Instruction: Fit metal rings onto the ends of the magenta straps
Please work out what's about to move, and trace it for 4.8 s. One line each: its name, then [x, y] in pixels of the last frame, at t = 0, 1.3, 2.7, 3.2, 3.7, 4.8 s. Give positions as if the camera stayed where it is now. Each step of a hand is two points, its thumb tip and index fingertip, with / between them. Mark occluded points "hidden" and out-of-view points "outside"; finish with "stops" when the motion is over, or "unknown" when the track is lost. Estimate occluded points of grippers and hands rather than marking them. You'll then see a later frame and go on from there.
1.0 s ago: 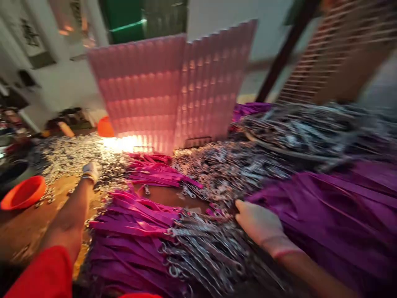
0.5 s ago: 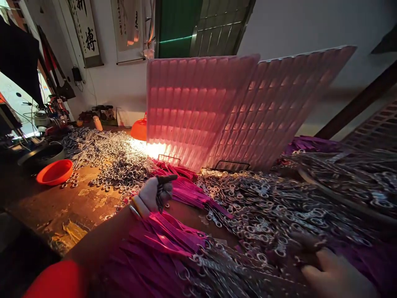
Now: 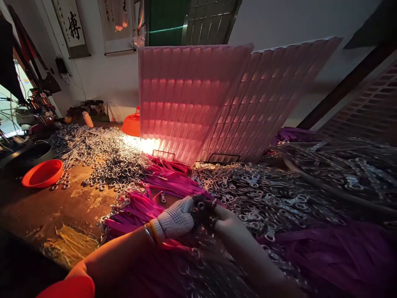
handful of metal rings: [198, 214] [217, 225] hidden [181, 210] hidden [139, 195]
magenta strap: hidden hidden [212, 193] [175, 218] [167, 195] [172, 205]
perforated metal strip: [210, 217] [239, 225] [223, 210] [200, 208] [195, 216] [237, 234]
left hand: [212, 212]/[213, 204] [235, 228]/[222, 234] [206, 198]/[205, 197] [198, 202]/[192, 208] [187, 221]/[188, 226] [150, 186]/[157, 180]
right hand: [199, 215]/[192, 204] [243, 236]/[219, 212] [232, 223]/[219, 215] [208, 220]/[200, 215] [203, 225]/[196, 217] [262, 254]/[252, 247]

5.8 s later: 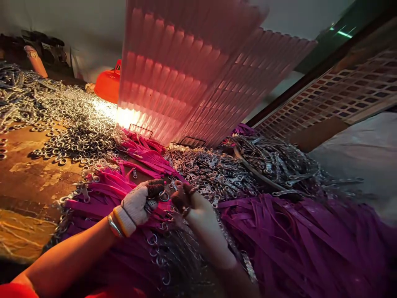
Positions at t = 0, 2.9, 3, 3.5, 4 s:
handful of metal rings: [153, 202] hidden [165, 177] [147, 202] hidden
magenta strap: hidden [172, 166] [171, 166] [148, 177] [146, 180]
perforated metal strip: [175, 195] [189, 187] [185, 186] [166, 195] [171, 197]
left hand: [163, 193]/[165, 187] [172, 181]/[170, 179] [170, 181]/[168, 180] [164, 191]/[158, 198] [160, 202]/[160, 207]
right hand: [177, 194]/[173, 184] [193, 195]/[184, 187] [191, 195]/[180, 186] [174, 202]/[167, 200] [177, 207]/[169, 200]

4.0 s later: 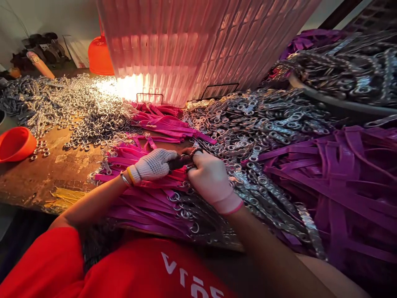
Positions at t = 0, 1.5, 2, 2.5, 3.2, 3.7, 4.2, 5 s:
handful of metal rings: hidden hidden hidden hidden [173, 178] [172, 166] [172, 155] hidden
magenta strap: [152, 147] [161, 158] [161, 158] [161, 158] hidden hidden hidden hidden
magenta strap: hidden hidden hidden hidden [183, 128] [195, 129] [167, 130] [163, 153]
perforated metal strip: [186, 159] [218, 172] hidden hidden hidden hidden hidden hidden
perforated metal strip: hidden hidden hidden hidden [182, 177] [199, 157] [186, 153] [180, 173]
left hand: [175, 166]/[176, 170] [124, 177]/[136, 167] [124, 180]/[130, 180] [134, 181]/[141, 178] [178, 174]/[179, 176] [191, 130]/[193, 129] [188, 140]/[180, 152] [177, 175]/[174, 182]
right hand: [195, 167]/[186, 162] [232, 198]/[229, 194] [251, 177]/[244, 179] unknown

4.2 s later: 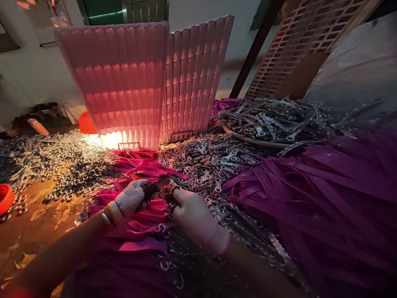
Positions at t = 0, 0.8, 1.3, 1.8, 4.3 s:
handful of metal rings: [146, 199] hidden hidden [119, 218] hidden
magenta strap: [138, 178] [138, 198] [136, 196] [143, 199] hidden
perforated metal strip: [164, 194] [161, 215] [156, 219] [193, 203] hidden
left hand: [157, 184]/[153, 195] [152, 219]/[151, 227] [142, 213]/[145, 217] [138, 205]/[140, 196] unknown
right hand: [175, 205]/[170, 206] [172, 227]/[166, 221] [168, 225]/[166, 221] [241, 213]/[236, 211] [188, 202]/[175, 195]

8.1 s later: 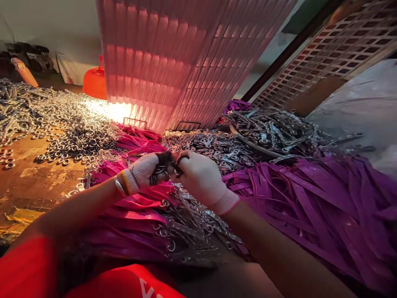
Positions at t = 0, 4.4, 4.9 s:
handful of metal rings: [158, 173] [129, 187] [153, 199]
left hand: [173, 155]/[175, 162] [137, 170]/[148, 169] [167, 177]/[172, 192]
right hand: [178, 166]/[177, 168] [233, 216]/[220, 208] [234, 205]/[222, 203]

